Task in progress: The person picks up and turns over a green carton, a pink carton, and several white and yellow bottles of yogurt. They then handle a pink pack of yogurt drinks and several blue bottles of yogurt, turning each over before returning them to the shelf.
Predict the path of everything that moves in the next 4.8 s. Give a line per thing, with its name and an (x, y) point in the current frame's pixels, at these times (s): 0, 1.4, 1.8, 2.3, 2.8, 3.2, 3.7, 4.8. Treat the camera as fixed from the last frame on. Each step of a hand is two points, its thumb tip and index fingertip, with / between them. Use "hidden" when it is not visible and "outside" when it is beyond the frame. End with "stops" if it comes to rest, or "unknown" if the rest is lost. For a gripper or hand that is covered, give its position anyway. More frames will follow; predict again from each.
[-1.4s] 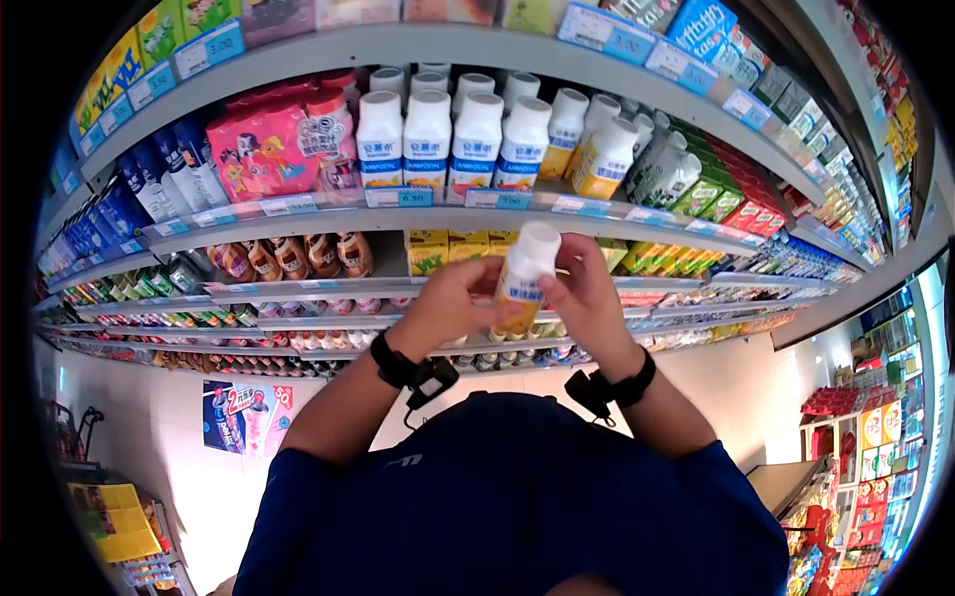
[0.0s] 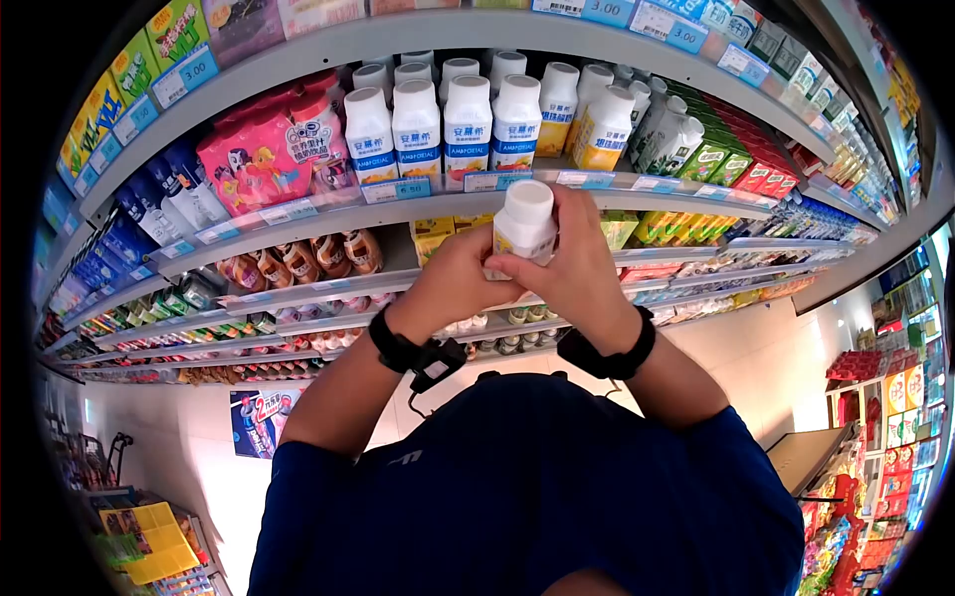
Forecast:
white yogurt bottle with yellow label: (524, 232) (575, 123) stops
white yogurt bottle with blue and red label: (516, 125) (534, 124) (555, 160) (533, 207) (516, 217) (527, 240) (559, 238) (521, 127)
left hand: (528, 282)/(514, 232) (542, 116)/(529, 85) (576, 127)/(535, 85) (523, 234)/(514, 187) (521, 228)/(519, 196) (547, 255)/(534, 202) (542, 289)/(542, 222) (482, 108)/(476, 76)
right hand: (500, 251)/(538, 181) (581, 117)/(613, 79) (547, 211)/(543, 143) (529, 245)/(535, 194) (557, 221)/(549, 204) (553, 229)/(539, 220) (584, 231)/(566, 176) (528, 100)/(529, 69)

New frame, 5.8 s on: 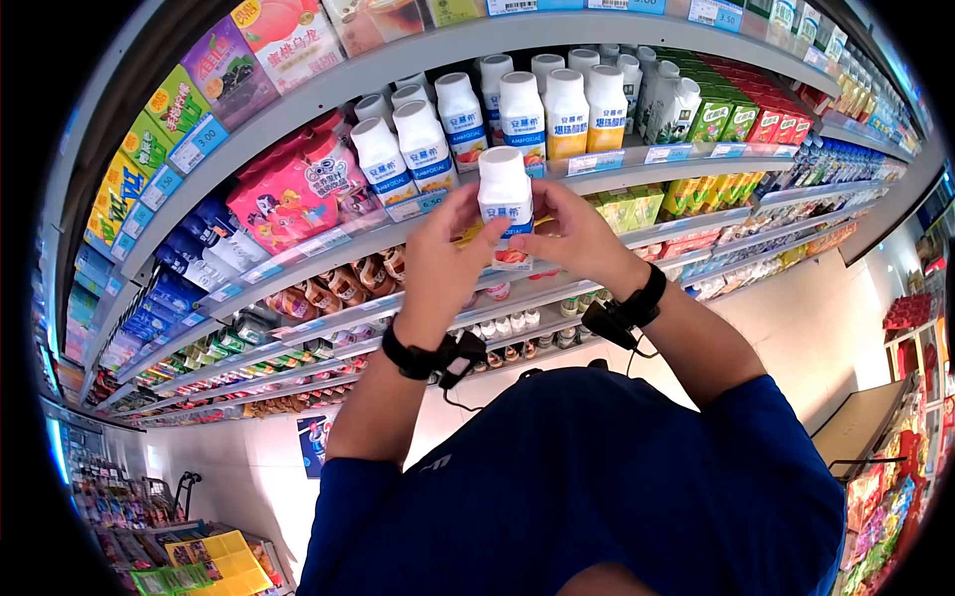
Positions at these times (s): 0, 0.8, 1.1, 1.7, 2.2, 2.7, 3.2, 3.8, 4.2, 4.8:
white yogurt bottle with blue and red label: (506, 207) (494, 257) (496, 259) (522, 223) (470, 126) (476, 134) stops
white yogurt bottle with blue and orange label: (425, 149) (425, 149) (425, 149) (425, 149) (426, 150) (427, 152) (428, 153) (499, 245) (526, 258) (561, 285)
left hand: (506, 220)/(483, 182) (473, 260)/(486, 235) (496, 263)/(495, 233) (523, 271)/(496, 208) (473, 150)/(438, 90) (475, 166)/(432, 94) (428, 138)/(424, 111) (488, 263)/(469, 218) (521, 276)/(517, 249) (561, 308)/(551, 257)
right hand: (513, 243)/(512, 190) (510, 238)/(506, 216) (502, 262)/(498, 231) (521, 226)/(510, 158) (462, 135)/(440, 92) (471, 111)/(455, 82) (468, 135)/(459, 79) (499, 280)/(494, 237) (547, 269)/(539, 247) (588, 305)/(562, 259)

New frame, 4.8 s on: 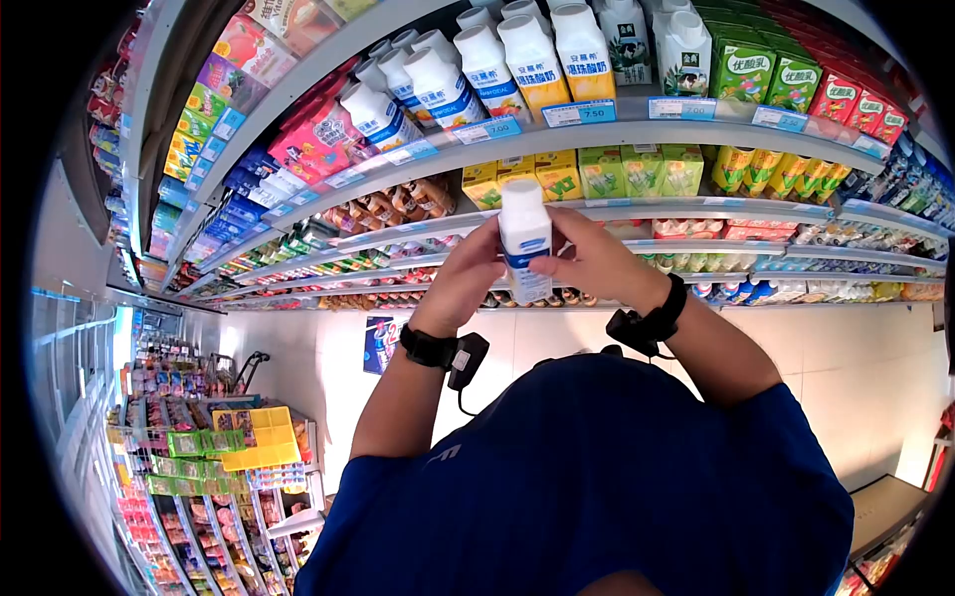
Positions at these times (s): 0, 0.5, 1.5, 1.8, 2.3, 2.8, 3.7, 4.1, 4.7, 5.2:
white yogurt bottle with blue and orange label: (525, 241) (513, 218) (416, 98) (394, 108) stops
white yogurt bottle with blue and orange label: (380, 119) (380, 119) (379, 117) (367, 127) (388, 195) (479, 192) (447, 189) (327, 160) (372, 118) (374, 115)
left hand: (504, 265)/(515, 212) (513, 257)/(477, 192) (386, 119)/(362, 83) (371, 134)/(347, 101) (362, 188)/(351, 137) (463, 217)/(467, 196) (421, 208)/(404, 157) (329, 175)/(293, 137) (365, 118)/(350, 77) (323, 188)/(316, 165)
right hand: (532, 267)/(526, 215) (506, 264)/(498, 177) (395, 107)/(374, 74) (376, 137)/(340, 101) (391, 227)/(391, 171) (468, 226)/(484, 173) (445, 219)/(445, 164) (411, 199)/(398, 150) (540, 212)/(539, 158) (450, 209)/(445, 179)

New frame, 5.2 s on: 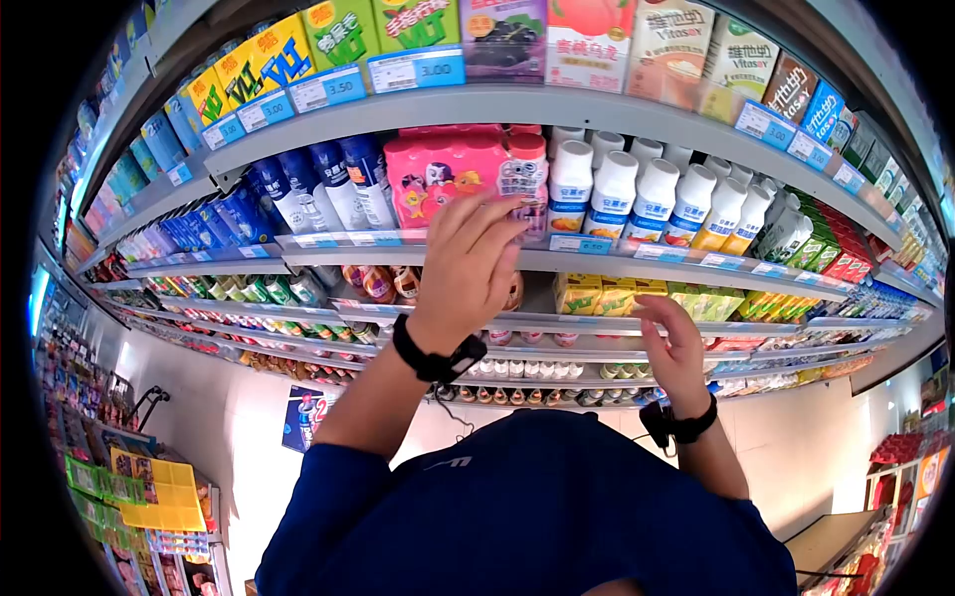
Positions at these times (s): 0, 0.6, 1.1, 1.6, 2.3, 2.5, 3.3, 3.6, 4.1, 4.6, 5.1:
pink multipack of yogurt drinks: (463, 179) (449, 185) (432, 250) (511, 306) (572, 399) (577, 408) (508, 383) (477, 321) (470, 178) stops
left hand: (521, 251)/(523, 216) (399, 287)/(383, 253) (410, 289)/(398, 205) (486, 353)/(462, 294) (497, 427)/(465, 357) (508, 454)/(502, 385) (477, 429)/(456, 368) (418, 353)/(408, 281) (411, 208)/(383, 143) (417, 199)/(395, 142) (344, 371)/(354, 363)
right hand: (642, 320)/(644, 290) (467, 197)/(472, 131) (458, 268)/(452, 179) (529, 357)/(575, 304) (648, 427)/(626, 369) (652, 430)/(632, 372) (539, 498)/(554, 426) (539, 357)/(583, 262) (498, 199)/(551, 134) (514, 188)/(553, 134) (628, 373)/(630, 337)

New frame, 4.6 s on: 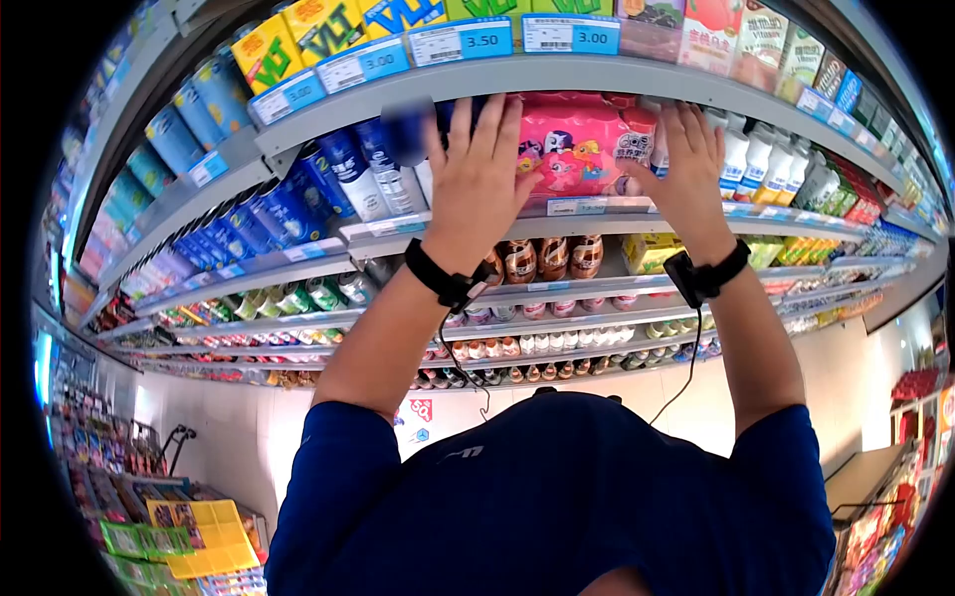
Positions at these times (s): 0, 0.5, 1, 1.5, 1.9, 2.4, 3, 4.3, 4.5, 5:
tall blue and white yogurt bottle: (357, 179) (357, 179) (357, 179) (357, 179) (357, 179) (357, 179) (356, 176) (279, 288) (255, 320) (261, 268)
left hand: (538, 167)/(519, 107) (457, 363)/(465, 352) (393, 482)/(397, 466) (272, 501)/(286, 500) (268, 468)/(288, 469) (309, 359)/(323, 350) (378, 197)/(366, 165) (317, 266)/(320, 224) (254, 272)/(303, 215) (327, 249)/(308, 200)
right hand: (626, 155)/(661, 107) (735, 314)/(734, 282) (709, 378)/(733, 339) (551, 458)/(556, 414) (526, 463)/(525, 427) (547, 352)/(539, 315) (496, 270)/(492, 233) (324, 305)/(340, 267) (307, 326)/(333, 282) (322, 270)/(340, 211)

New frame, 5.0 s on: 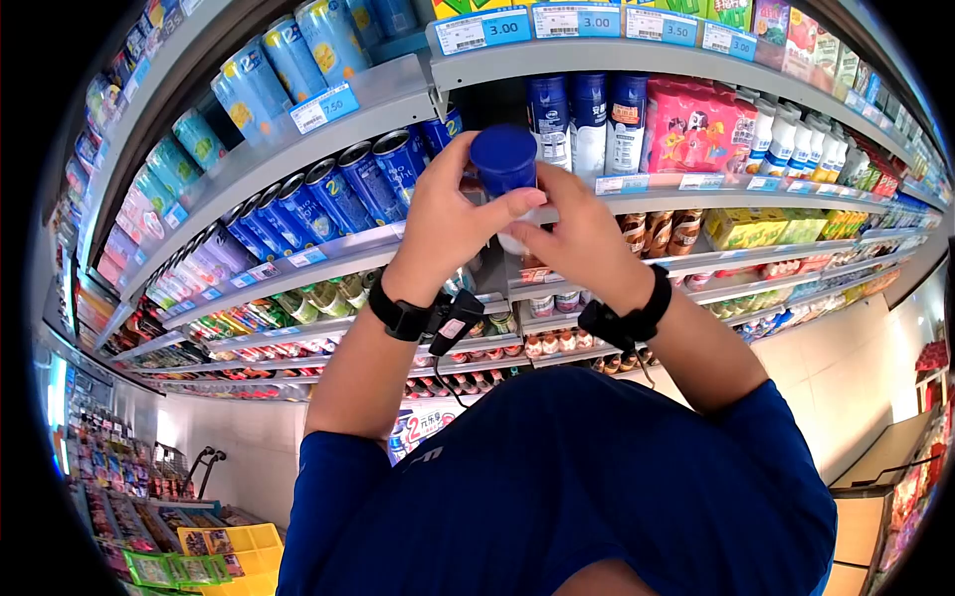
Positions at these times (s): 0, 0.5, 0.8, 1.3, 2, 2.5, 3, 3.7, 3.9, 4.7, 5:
tall blue and white yogurt bottle: (509, 186) (503, 136) (511, 137) (550, 95) (550, 95) (550, 95) (550, 95) (550, 95) (550, 95) hidden hidden
tall blue and white yogurt bottle: (551, 125) (551, 125) (551, 125) (551, 125) (558, 136) (552, 139) (549, 190) (566, 219) (559, 198) (561, 122) (549, 127)
left hand: (537, 191)/(500, 141) (518, 156)/(492, 120) (507, 123)/(489, 112) (519, 185)/(510, 141) (561, 122)/(548, 68) (571, 140)/(553, 100) (565, 152)/(547, 97) (582, 201)/(572, 158) (579, 199)/(565, 143) (583, 127)/(579, 73) (563, 127)/(562, 79)
right hand: (505, 223)/(526, 161) (563, 210)/(577, 166) (606, 207)/(618, 173) (621, 218)/(632, 190) (621, 245)/(626, 215) (568, 172)/(589, 125) (568, 233)/(549, 179) (594, 255)/(548, 224) (570, 254)/(555, 198) (563, 153)/(584, 108) (559, 138)/(570, 97)

